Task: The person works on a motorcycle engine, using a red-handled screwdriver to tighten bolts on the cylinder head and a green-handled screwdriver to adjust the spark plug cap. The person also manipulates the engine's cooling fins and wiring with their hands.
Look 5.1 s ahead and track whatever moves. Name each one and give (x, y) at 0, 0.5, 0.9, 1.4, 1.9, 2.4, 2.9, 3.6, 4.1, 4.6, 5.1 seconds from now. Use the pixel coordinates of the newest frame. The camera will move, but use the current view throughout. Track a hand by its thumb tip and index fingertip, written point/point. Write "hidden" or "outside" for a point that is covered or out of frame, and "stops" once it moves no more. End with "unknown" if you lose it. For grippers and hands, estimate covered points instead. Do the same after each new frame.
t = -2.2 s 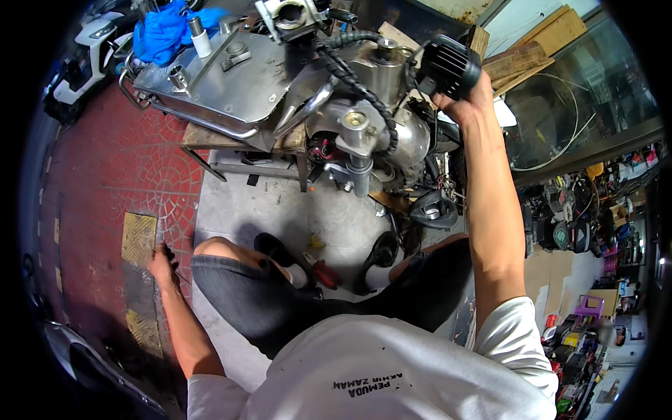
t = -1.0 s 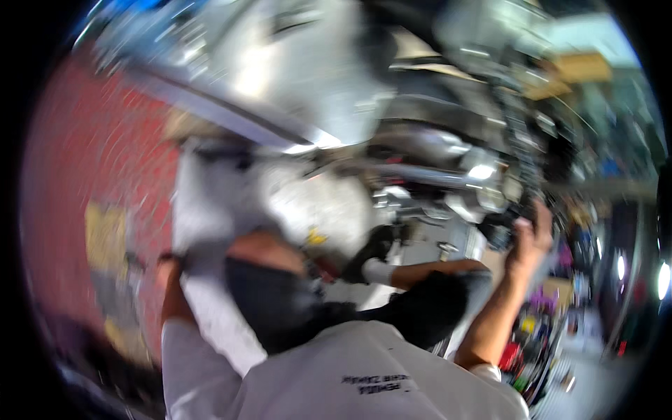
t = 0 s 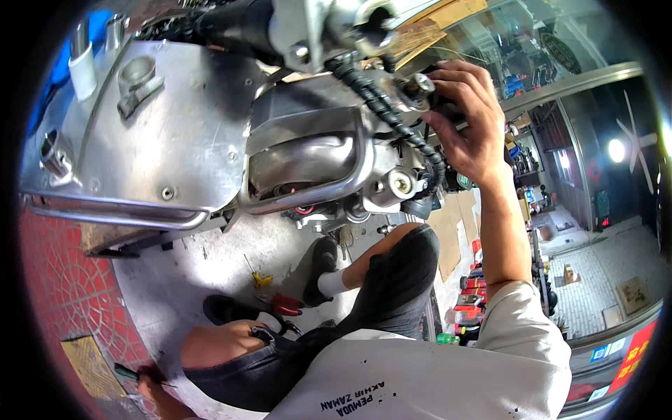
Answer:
green-handled screwdriver: (129, 373) (118, 392) hidden (391, 20) (384, 17) (395, 19) (390, 25) (390, 6) outside hidden hidden
black finned LED lamp: (449, 107) (456, 89) (469, 98) (444, 82) (445, 85) (447, 83) (446, 84) (454, 83) (459, 96) (466, 112) (466, 112)
left hand: (135, 346)/(137, 353) (103, 351)/(112, 347) unknown
right hand: (432, 115)/(437, 91) (432, 93)/(441, 80) (443, 76)/(445, 60) (444, 49)/(426, 57) (448, 54)/(431, 58) (450, 51)/(432, 56) (447, 52)/(431, 58) (454, 43)/(426, 52) (423, 55)/(414, 59) (446, 83)/(426, 71) (381, 131)/(366, 126)

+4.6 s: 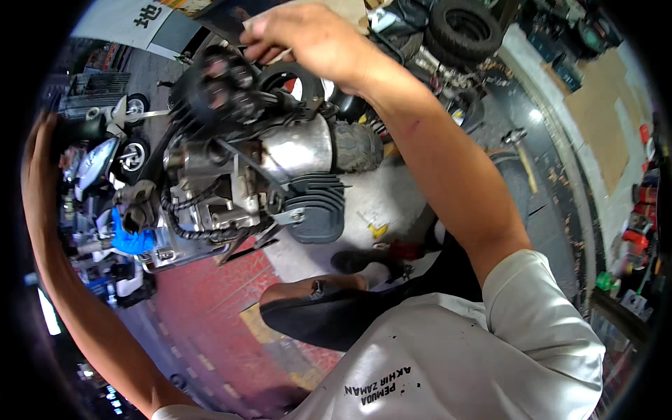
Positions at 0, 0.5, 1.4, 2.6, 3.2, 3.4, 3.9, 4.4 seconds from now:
green-handled screwdriver: (67, 173) (52, 195) (65, 181) (92, 163) (90, 181) (90, 167) (100, 114) (100, 108)
black finned LED lamp: (218, 89) (218, 89) (200, 98) (229, 68) (225, 76) (227, 72) (226, 75) (215, 79)
right hand: (243, 36)/(237, 43) (266, 135)/(264, 134) (190, 72)/(206, 64) (238, 9)/(217, 32) (227, 18)/(219, 28) (230, 17)/(222, 25) (232, 17)/(224, 25) outside

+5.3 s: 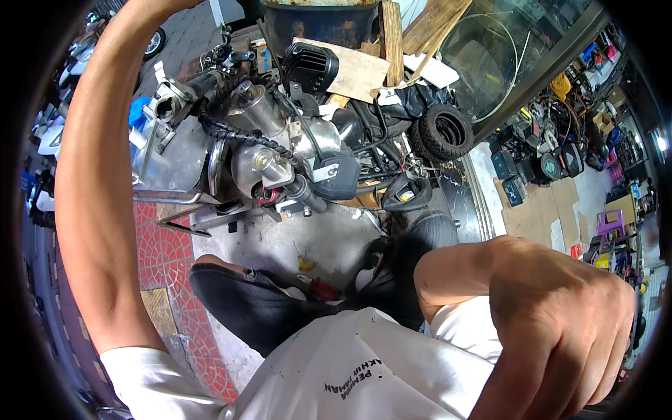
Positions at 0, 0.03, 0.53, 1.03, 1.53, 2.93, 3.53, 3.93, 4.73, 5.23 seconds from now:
green-handled screwdriver: (265, 37) (265, 38) (264, 38) (266, 36) (255, 19) outside outside outside (256, 12) (267, 10)
left hand: outside outside outside outside outside outside (118, 118)/(131, 125) (154, 142)/(162, 152) (152, 143)/(161, 156) (148, 145)/(156, 154)
right hand: (548, 400)/outside (547, 399)/outside (527, 405)/(528, 410) outside (301, 41)/(316, 25) outside outside outside outside outside

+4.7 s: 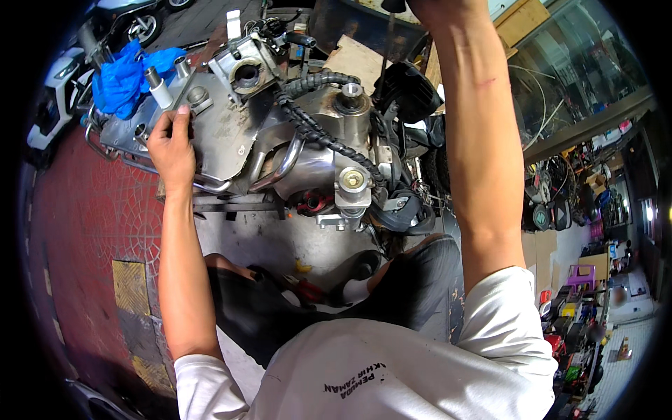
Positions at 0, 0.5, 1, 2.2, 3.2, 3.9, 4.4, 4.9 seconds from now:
green-handled screwdriver: (393, 13) (395, 14) (416, 15) (469, 46) (544, 50) (426, 5) (408, 3) (390, 10)
left hand: (183, 106)/(188, 125) (176, 107)/(183, 120) (360, 52)/(353, 42) (360, 91)/(354, 85) (215, 252)/(212, 254) (232, 278)/(227, 278) (145, 244)/(150, 238) (316, 107)/(323, 90)
right hand: outside outside outside (597, 32)/(580, 8) (580, 2)/outside unknown

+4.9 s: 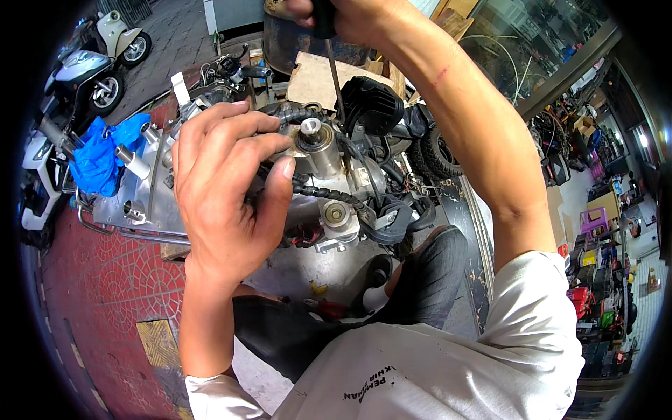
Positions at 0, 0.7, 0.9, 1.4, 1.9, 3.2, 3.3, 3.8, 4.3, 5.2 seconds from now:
green-handled screwdriver: (326, 29) (356, 35) (371, 36) (379, 37) (343, 58) (279, 89) (287, 73) (357, 60) (395, 19) (408, 32)
left hand: (277, 160)/(278, 143) (357, 237)/(363, 215) (410, 256)/(380, 195) (410, 226)/(360, 173) (372, 208)/(352, 163) (402, 229)/(352, 172) (403, 229)/(351, 173) (405, 236)/(357, 180) (401, 243)/(356, 184) (410, 240)/(367, 185)

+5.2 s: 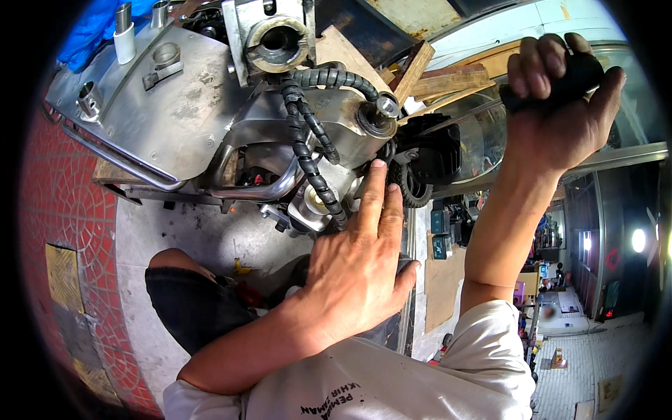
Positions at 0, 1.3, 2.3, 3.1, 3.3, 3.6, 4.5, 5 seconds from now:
green-handled screwdriver: (525, 94) (496, 96) (487, 75) (486, 66) (488, 60) (493, 69) (492, 64) (487, 64)
black finned LED lamp: (430, 150) (430, 150) (436, 140) (431, 136) (430, 135) stops
left hand: (406, 263)/(385, 192) (412, 271)/(412, 215) (580, 46)/(549, 10) (567, 52)/(544, 15) (570, 38)/(535, 6) (570, 69)/(541, 18) (562, 54)/(535, 13) (568, 52)/(534, 14)
right hand: (616, 86)/(567, 41) (602, 38)/(577, 27) (434, 152)/(433, 105) (429, 153)/(428, 105) (429, 151)/(426, 105) (428, 147)/(424, 102) stops

